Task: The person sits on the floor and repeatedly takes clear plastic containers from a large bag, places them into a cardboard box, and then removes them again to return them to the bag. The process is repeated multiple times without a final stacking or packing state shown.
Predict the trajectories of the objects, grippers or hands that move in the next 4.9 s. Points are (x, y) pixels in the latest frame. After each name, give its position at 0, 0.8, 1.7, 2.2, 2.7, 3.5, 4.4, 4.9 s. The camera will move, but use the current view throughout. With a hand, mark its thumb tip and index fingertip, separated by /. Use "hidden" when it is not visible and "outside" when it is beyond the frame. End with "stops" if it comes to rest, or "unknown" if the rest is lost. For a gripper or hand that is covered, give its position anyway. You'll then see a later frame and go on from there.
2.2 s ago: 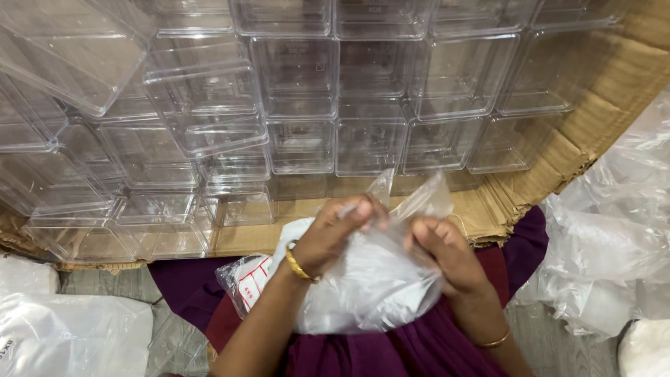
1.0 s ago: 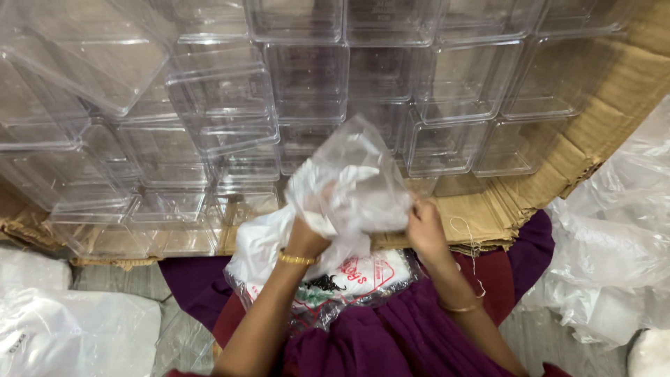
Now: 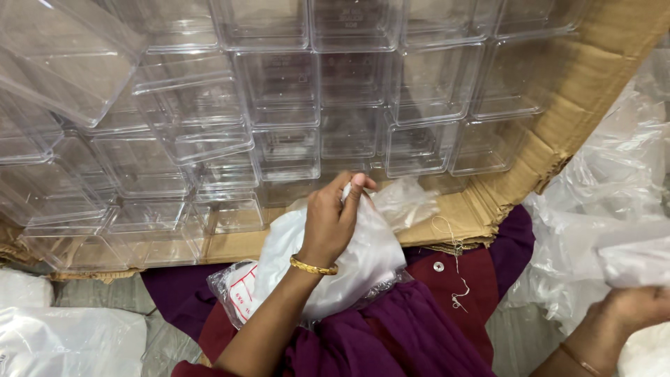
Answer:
bunch of white plastic bags: (340, 257) (350, 270) (353, 123) (364, 183) (353, 179) (376, 243) (369, 250) (332, 170)
clear plastic bag: (635, 257) (611, 240) hidden hidden hidden hidden hidden hidden
clear plastic bag: hidden (408, 219) (440, 88) (442, 160) (416, 267) (607, 234) hidden hidden
clear plastic container: hidden hidden hidden (452, 120) (409, 291) hidden hidden hidden
clear plastic bag: hidden hidden hidden hidden hidden (449, 219) (416, 246) (446, 132)
left hand: (362, 177)/(370, 185) (399, 213)/(401, 208) outside (408, 96)/(417, 84) (449, 157)/(447, 145) (442, 203)/(424, 211) (421, 192)/(425, 202) (393, 80)/(408, 46)
right hand: (649, 257)/(647, 240) (421, 218)/(418, 209) outside (503, 106)/(495, 108) (471, 222)/(442, 226) (444, 223)/(446, 209) (469, 205)/(463, 224) (502, 68)/(493, 40)

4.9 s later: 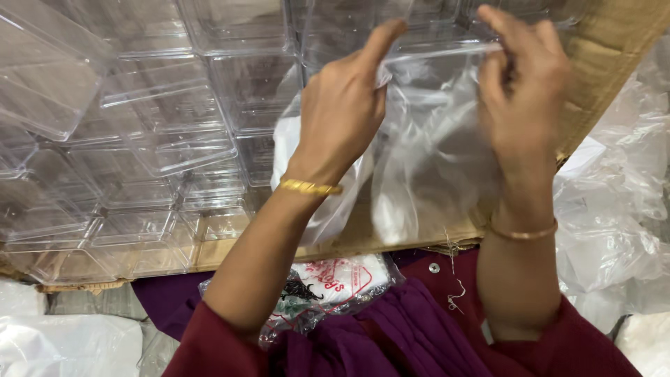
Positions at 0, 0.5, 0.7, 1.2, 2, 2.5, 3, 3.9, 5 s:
bunch of white plastic bags: (319, 178) (350, 220) (334, 234) (292, 231) (348, 254) (367, 256) (361, 283) (296, 231) (386, 258)
clear plastic bag: (434, 141) (435, 229) (411, 262) (398, 244) (619, 225) (602, 237) hidden hidden hidden
clear plastic container: (434, 58) (456, 177) (431, 213) (401, 198) (625, 229) hidden hidden hidden hidden
clear plastic bag: hidden hidden hidden hidden hidden (407, 233) (398, 264) (393, 232) (556, 241)
clear plastic container: hidden hidden hidden hidden hidden hidden hidden (408, 192) (571, 246)
left hand: (380, 83)/(395, 47) (397, 138)/(405, 103) (383, 185)/(396, 163) (358, 176)/(358, 154) (399, 206)/(404, 204) (408, 214)/(413, 205) (404, 220)/(397, 235) (379, 172)/(386, 153) (435, 195)/(439, 170)
right hand: (495, 67)/(485, 38) (497, 160)/(505, 141) (478, 209)/(472, 190) (440, 182)/(433, 170) outside/(665, 233) (411, 232)/(412, 220) (448, 219)/(438, 221) (457, 199)/(459, 180) (656, 259)/(633, 257)

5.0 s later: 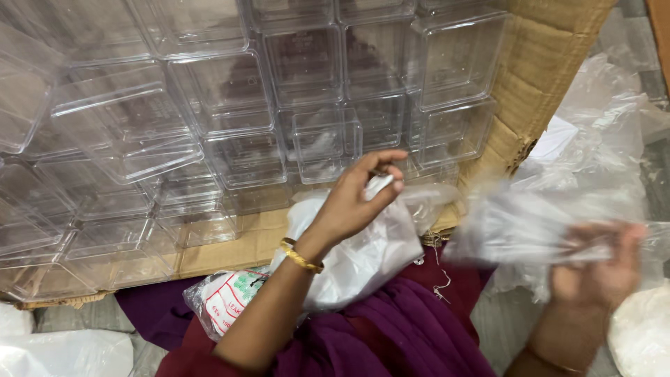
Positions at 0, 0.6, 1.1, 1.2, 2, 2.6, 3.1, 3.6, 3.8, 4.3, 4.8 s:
bunch of white plastic bags: (361, 251) (350, 251) (326, 261) (334, 260) (305, 272) (259, 220) (308, 220) (309, 233) (324, 254) (309, 255) (314, 263)
clear plastic bag: (534, 225) (595, 217) hidden hidden hidden hidden hidden hidden hidden hidden hidden
clear plastic bag: hidden hidden (385, 217) (386, 216) (342, 243) (318, 204) (431, 216) (402, 284) (485, 263) (566, 200) hidden
clear plastic container: (327, 145) (327, 145) (327, 145) (327, 145) (327, 145) (324, 149) (446, 196) (407, 288) (490, 262) hidden hidden
left hand: (405, 186)/(408, 160) (392, 188)/(395, 199) (382, 206)/(382, 202) (379, 208)/(379, 206) (327, 190)/(341, 204) (293, 155)/(291, 127) (399, 169)/(404, 154) (421, 187)/(407, 190) (397, 186)/(386, 185) (350, 193)/(357, 177) (374, 198)/(368, 203)
right hand: (630, 236)/(608, 235) (463, 219)/(478, 199) (405, 211)/(401, 199) (402, 203)/(397, 191) (384, 192)/(374, 197) (373, 139)/(357, 120) (476, 176)/(474, 166) (432, 243)/(402, 236) (532, 221)/(507, 229) (507, 206)/(507, 191) (387, 209)/(381, 199)

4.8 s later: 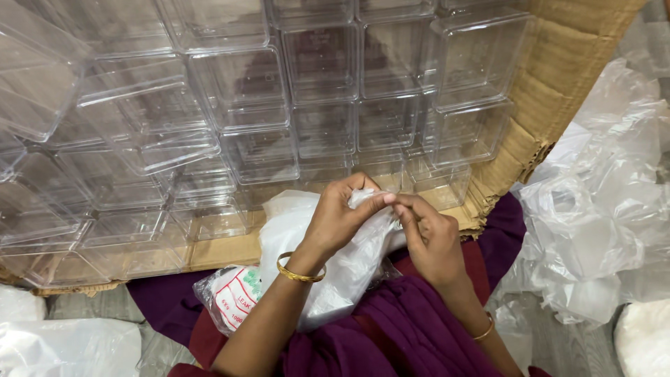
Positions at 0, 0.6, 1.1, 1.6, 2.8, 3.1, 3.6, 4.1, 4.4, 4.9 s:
bunch of white plastic bags: (325, 260) (341, 274) (322, 229) (320, 240) (375, 249) (380, 262) (362, 160) (384, 180) (379, 177) (359, 174)
clear plastic bag: (372, 236) (375, 264) (440, 224) (438, 260) (612, 221) stops
clear plastic container: (437, 183) (437, 183) (437, 193) (429, 249) hidden hidden hidden hidden hidden hidden
clear plastic bag: hidden hidden hidden hidden (441, 246) (442, 267) (458, 171) (478, 154) (490, 234) (448, 271)
clear plastic container: hidden hidden hidden hidden hidden hidden hidden hidden (475, 156) (453, 273)
left hand: (387, 197)/(380, 202) (368, 193)/(368, 217) (402, 178)/(395, 164) (397, 220)/(400, 218) (445, 215)/(437, 215) (435, 210)/(422, 230) (428, 73)/(413, 64) (423, 55)/(403, 72) (441, 116)/(448, 124) (452, 143)/(452, 130)
right hand: (399, 209)/(393, 198) (424, 226)/(413, 234) (479, 192)/(477, 169) (459, 233)/(456, 226) (452, 233)/(451, 221) (448, 228)/(440, 232) (508, 92)/(507, 103) (550, 98)/(548, 92) (526, 136)/(523, 129) (515, 206)/(458, 195)

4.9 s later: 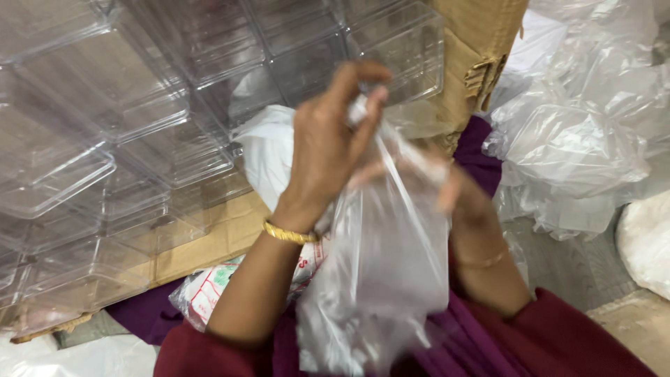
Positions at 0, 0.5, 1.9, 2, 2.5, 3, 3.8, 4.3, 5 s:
bunch of white plastic bags: (274, 155) (339, 226) (294, 163) (308, 172) (317, 246) (310, 255) (252, 267) (258, 274) (229, 304)
clear plastic bag: (382, 251) (590, 106) (571, 123) hidden hidden hidden hidden hidden hidden
clear plastic container: (403, 241) (597, 95) hidden hidden hidden hidden hidden hidden hidden
clear plastic bag: hidden hidden (385, 143) (397, 157) (432, 221) (495, 175) hidden hidden hidden
clear plastic container: hidden hidden (383, 65) (390, 81) (413, 202) (516, 167) hidden hidden hidden
left hand: (374, 89)/(370, 74) (366, 152)/(371, 128) (343, 47)/(329, 45) (345, 62)/(340, 46) (364, 175)/(367, 167) (354, 171)/(355, 169) (201, 203)/(205, 177) (203, 216)/(193, 190) (243, 216)/(258, 198)
right hand: (461, 149)/(400, 148) (642, 112)/(633, 105) (445, 53)/(424, 17) (451, 66)/(428, 23) (441, 180)/(439, 166) (583, 155)/(550, 160) (407, 9)/outside (292, 52)/outside (335, 192)/(336, 141)

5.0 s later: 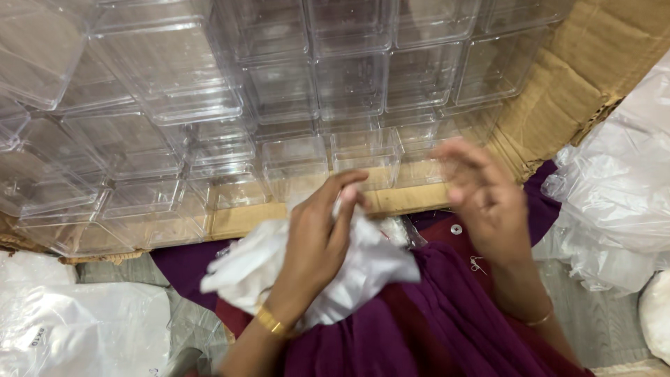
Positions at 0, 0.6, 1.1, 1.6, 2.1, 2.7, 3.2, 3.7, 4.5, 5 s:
bunch of white plastic bags: (314, 267) (341, 255) (345, 256) (338, 246) (349, 251) (325, 239) (323, 240) (369, 245) (340, 270) (281, 252)
clear plastic bag: hidden (383, 229) (387, 236) (400, 249) (427, 248) (456, 262) (459, 280) (655, 179) (616, 183) hidden
clear plastic container: (424, 152) (424, 152) (424, 152) (424, 152) (424, 152) (456, 216) (462, 241) (666, 171) hidden hidden
clear plastic bag: hidden hidden hidden hidden hidden hidden hidden hidden (394, 261) (366, 214)
left hand: (350, 186)/(357, 175) (380, 190)/(373, 190) (363, 179)/(360, 196) (399, 193)/(405, 184) (403, 199)/(392, 210) (412, 199)/(420, 182) (424, 210)/(432, 191) (431, 206)/(435, 189) (381, 204)/(370, 230) (328, 173)/(321, 157)
right hand: (439, 185)/(444, 139) (405, 205)/(399, 197) (465, 219)/(453, 237) (429, 205)/(424, 196) (502, 229)/(487, 233) (503, 203)/(498, 193) (495, 221)/(470, 218) outside (428, 251)/(424, 259) (410, 149)/(400, 124)

